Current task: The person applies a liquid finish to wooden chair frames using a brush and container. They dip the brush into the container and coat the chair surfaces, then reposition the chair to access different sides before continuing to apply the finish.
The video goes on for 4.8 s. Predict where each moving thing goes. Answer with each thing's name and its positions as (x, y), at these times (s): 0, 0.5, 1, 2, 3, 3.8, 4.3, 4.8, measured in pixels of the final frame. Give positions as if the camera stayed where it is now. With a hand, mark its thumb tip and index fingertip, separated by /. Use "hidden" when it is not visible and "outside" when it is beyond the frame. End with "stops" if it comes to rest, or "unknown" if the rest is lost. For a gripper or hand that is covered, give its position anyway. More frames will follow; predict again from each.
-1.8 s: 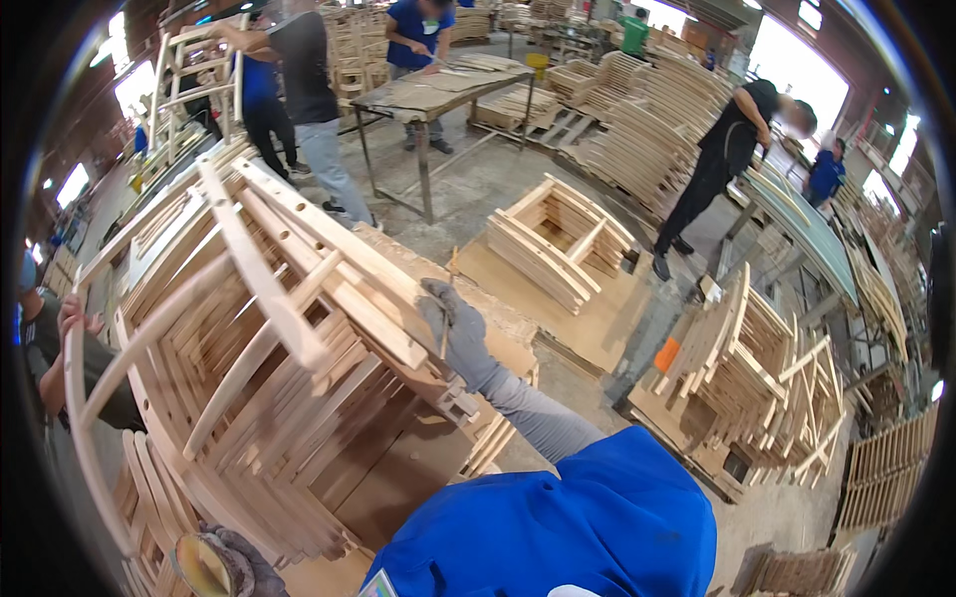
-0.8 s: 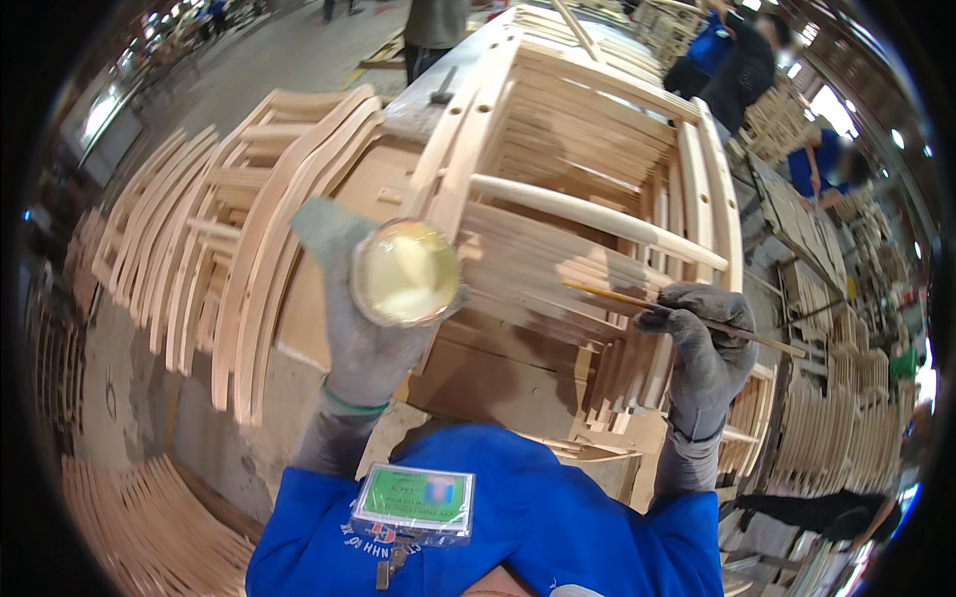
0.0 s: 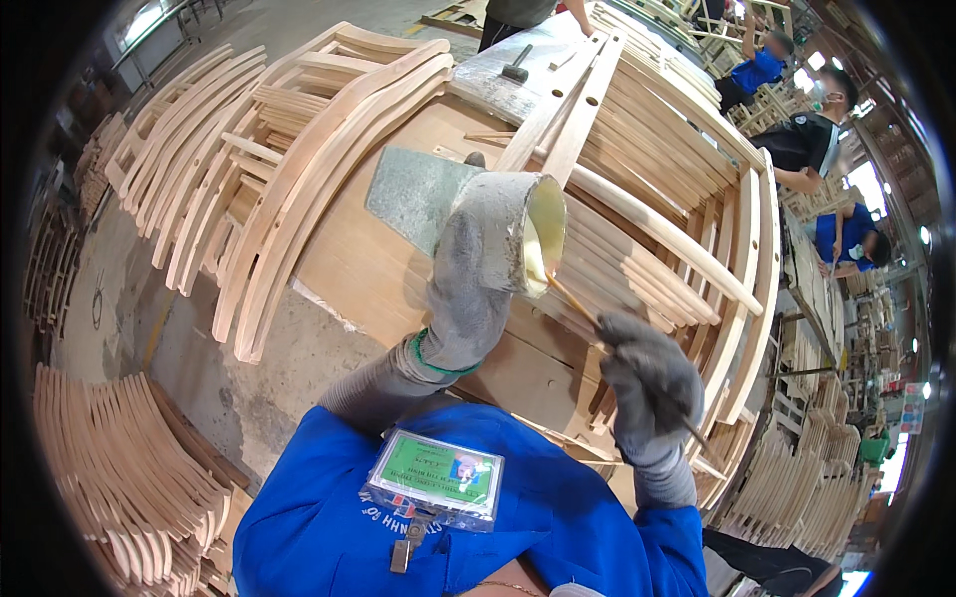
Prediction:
round cup of pale liquid: (515, 234) (538, 229) (443, 191) (435, 166) (676, 299) (651, 277) (638, 264) (667, 261)
flat metal scraper: (418, 194) (445, 161) (371, 147) (364, 124) (612, 214) (615, 206) (601, 193) (632, 190)
thin wooden-handled brush: (627, 355) (643, 344) (651, 66) (640, 61) (742, 401) (812, 252) (807, 242) (815, 268)
left hand: (464, 221)/(498, 179) (468, 198)/(511, 171) (392, 171)/(427, 153) (380, 156)/(408, 128) (613, 249)/(670, 237) (615, 233)/(649, 232) (602, 221)/(634, 217) (640, 227)/(662, 214)
right hand: (612, 366)/(628, 347) (648, 362)/(664, 345) (644, 52)/(641, 61) (621, 60)/(622, 66) (741, 416)/(750, 410) (817, 237)/(815, 245) (801, 230)/(800, 237) (818, 266)/(815, 260)

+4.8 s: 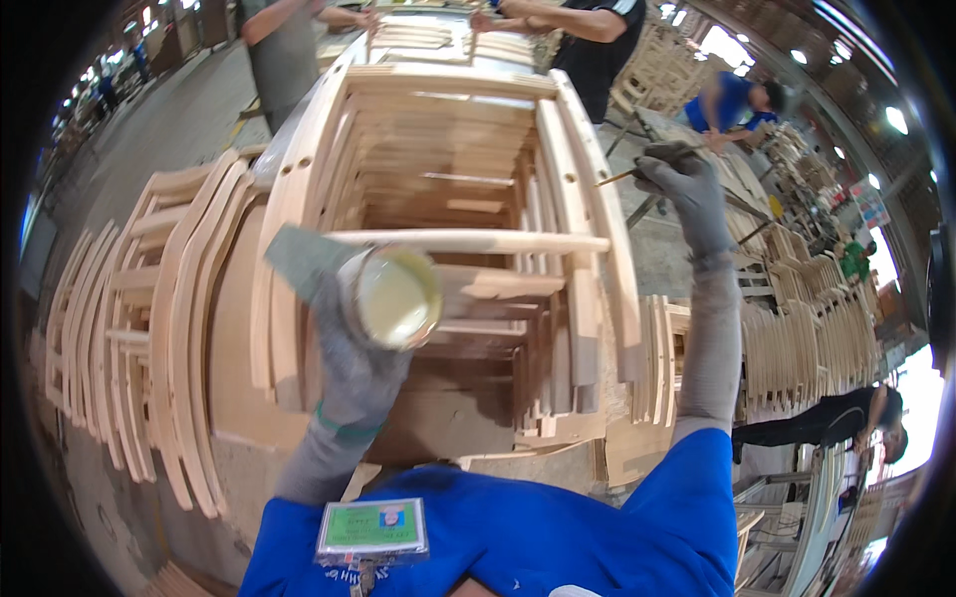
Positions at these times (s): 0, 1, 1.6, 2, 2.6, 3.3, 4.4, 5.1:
round cup of pale liquid: (391, 297) (405, 325) (383, 303) (229, 303) (170, 314) (176, 305) (241, 353) (187, 333)
flat metal scraper: (306, 258) (301, 270) (292, 277) (163, 278) (126, 309) (130, 297) (157, 329) (124, 338)
thin wooden-handled brush: (651, 164) (542, 392) (517, 290) (615, 52) (598, 56) (602, 59) (377, 305) (324, 376)
left hand: (328, 291)/(367, 250) (322, 308)/(381, 260) (319, 307)/(357, 259) (190, 306)/(225, 254) (156, 312)/(170, 282) (162, 305)/(179, 273) (243, 388)/(213, 301) (153, 361)/(156, 301)
right hand: (652, 160)/(649, 155) (558, 400)/(572, 379) (551, 291)/(549, 279) (617, 33)/(619, 47) (592, 43)/(600, 51) (588, 53)/(601, 58) (337, 323)/(332, 291) (334, 386)/(338, 368)

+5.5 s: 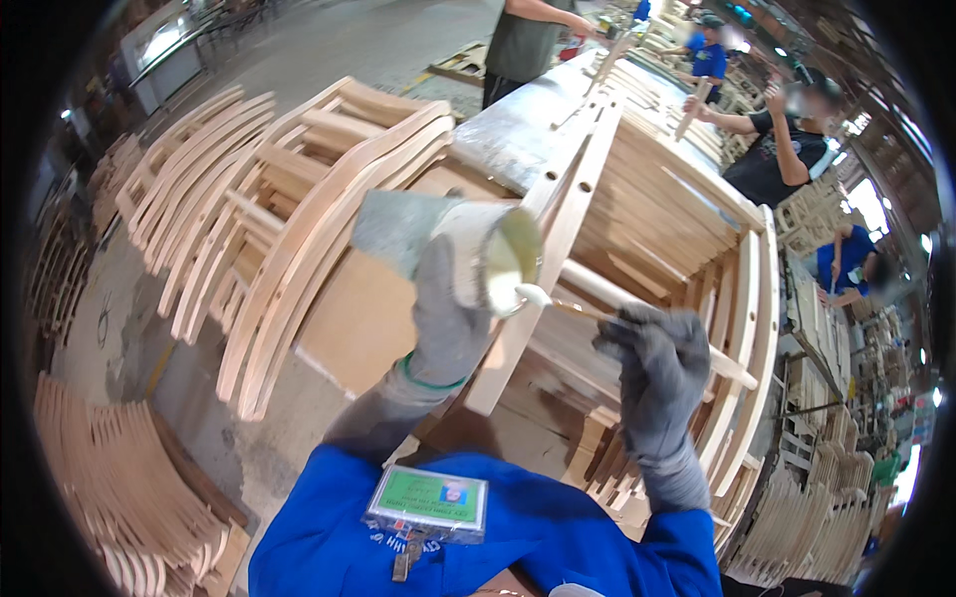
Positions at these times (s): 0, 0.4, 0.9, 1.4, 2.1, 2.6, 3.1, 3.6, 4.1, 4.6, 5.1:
round cup of pale liquid: (490, 258) (485, 254) (475, 257) (476, 257) (485, 252) (468, 259) (429, 382) (360, 460) (239, 446) (250, 421) (302, 429)
flat metal scraper: (396, 227) (409, 222) (403, 222) (403, 222) (410, 219) (391, 231) (331, 354) (277, 430) (188, 400) (210, 394) (263, 401)
thin wooden-handled brush: (612, 318) (674, 86) (651, 80) (644, 67) (645, 76) (662, 89) (640, 370) (508, 500) (288, 479) (348, 450) (420, 470)
left hand: (503, 290)/(455, 233) (497, 275)/(441, 220) (458, 254)/(441, 223) (480, 262)/(448, 228) (502, 274)/(452, 220) (451, 269)/(437, 234) (454, 414)/(392, 354) (350, 485)/(327, 420) (250, 473)/(218, 405) (225, 410)/(250, 399) (270, 411)/(300, 404)
right hand: (650, 332)/(642, 312) (680, 65)/(675, 75) (645, 62)/(648, 71) (628, 62)/(637, 70) (633, 76)/(636, 75) (679, 87)/(674, 78) (621, 379)/(653, 341) (479, 505)/(498, 493) (279, 480)/(271, 468) (341, 455)/(335, 446) (405, 466)/(401, 457)

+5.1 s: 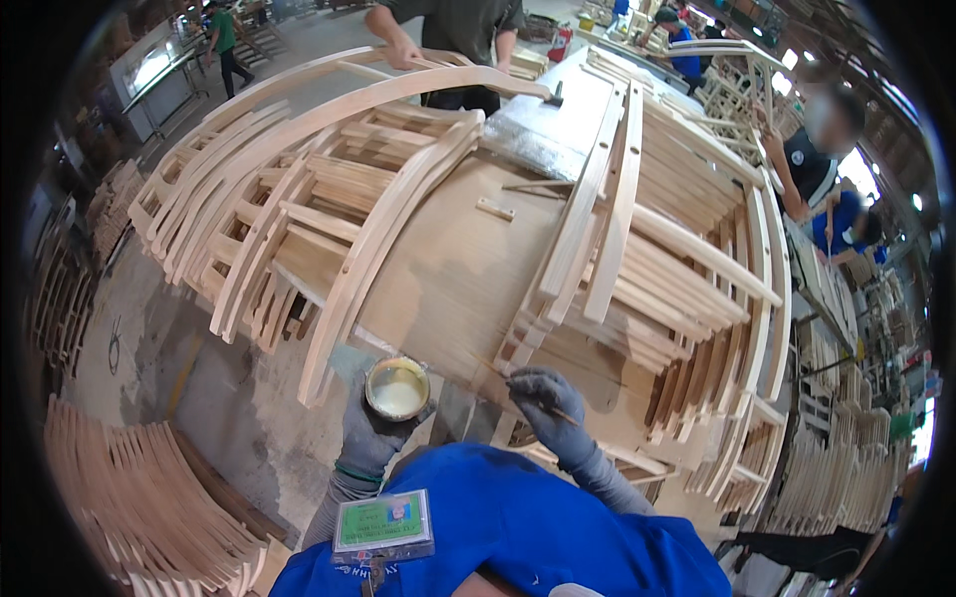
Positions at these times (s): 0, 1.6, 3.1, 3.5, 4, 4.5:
round cup of pale liquid: (396, 390) (437, 290) hidden hidden hidden hidden
flat metal scraper: (351, 366) (413, 272) hidden hidden hidden hidden
thin wooden-handled brush: (535, 397) (454, 335) hidden hidden hidden hidden
wooden chair back frame: (194, 164) (194, 164) (194, 164) (194, 164) (190, 167) (175, 183)
left hand: (360, 375)/(392, 363) (413, 285)/(416, 286) (150, 346)/(152, 360) (143, 277)/(146, 280) (189, 184)/(183, 178) (174, 218)/(170, 216)
right hand: (518, 398)/(516, 388) (452, 341)/(459, 336) (228, 237)/(231, 241) (205, 228)/(205, 234) (219, 240)/(221, 246) (181, 164)/(185, 153)

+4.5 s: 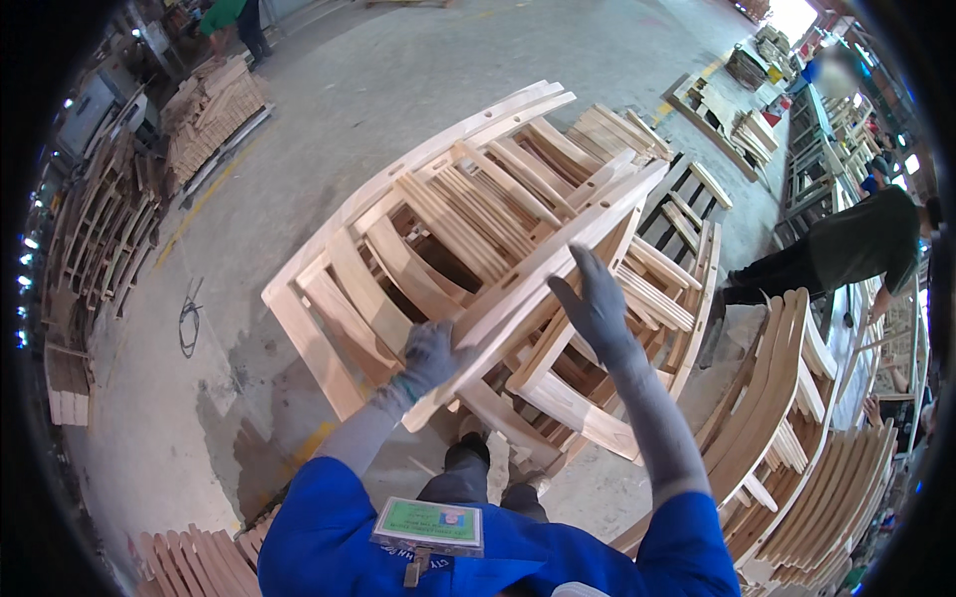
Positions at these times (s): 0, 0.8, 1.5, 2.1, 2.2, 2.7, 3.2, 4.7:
wooden chair back frame: (463, 246) (543, 316) (798, 474) (795, 455) (799, 444) (804, 442) (831, 429) hidden
wooden chair back frame: hidden (521, 230) (521, 230) (521, 230) (521, 230) (495, 223) (548, 291) (856, 459)
left hand: (476, 351)/(452, 329) (418, 453)/(420, 429) (761, 471)/(759, 458) (674, 416)/(675, 402) (645, 404)/(650, 385) (489, 207)/(482, 206) (524, 266)/(523, 260) (815, 458)/(825, 432)
right hand: (561, 277)/(575, 249) (646, 336)/(636, 341) (771, 531)/(759, 522) (766, 481)/(767, 479) (755, 484)/(763, 479) (771, 496)/(772, 491) (805, 356)/(822, 335) (664, 552)/(676, 560)

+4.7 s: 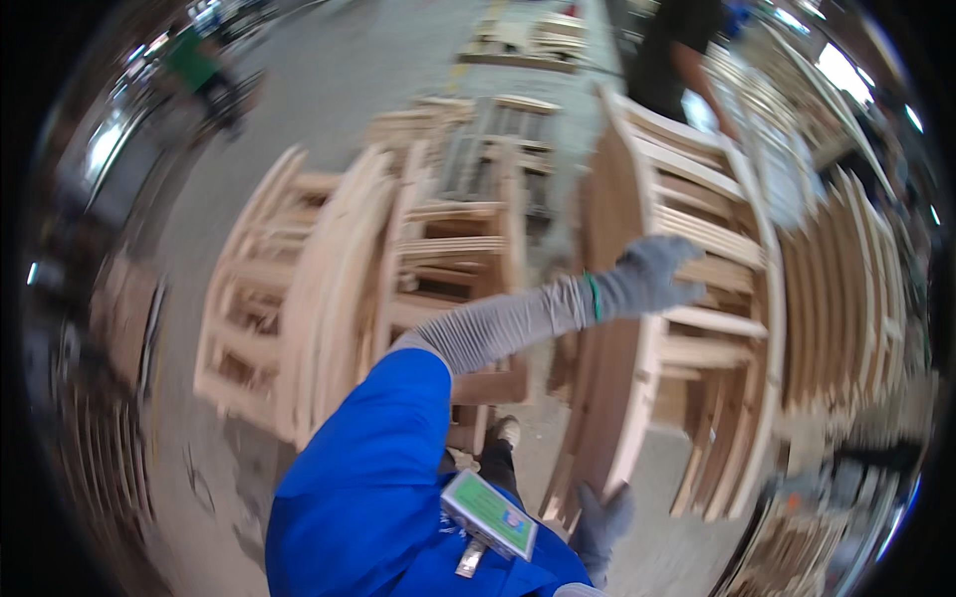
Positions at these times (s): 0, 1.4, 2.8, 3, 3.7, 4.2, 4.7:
wooden chair back frame: (705, 251) (560, 215) hidden hidden hidden hidden hidden
wooden chair back frame: (261, 276) (219, 336) (735, 259) (734, 257) (735, 246) stops
wooden chair back frame: hidden hidden (283, 289) (283, 289) (261, 294) (256, 325) (219, 527)
left hand: (688, 285)/(682, 244) (233, 357)/(242, 355) (704, 251)/(702, 215) (524, 239)/(506, 205) (289, 285)/(294, 282) (247, 340)/(255, 344) (292, 331)/(303, 334)
right hand: (579, 489)/(615, 488) (408, 301)/(378, 219) (625, 454)/(656, 450) (622, 455)/(657, 441) (637, 457)/(675, 425) (647, 417)/(719, 399) (649, 560)/(689, 534)

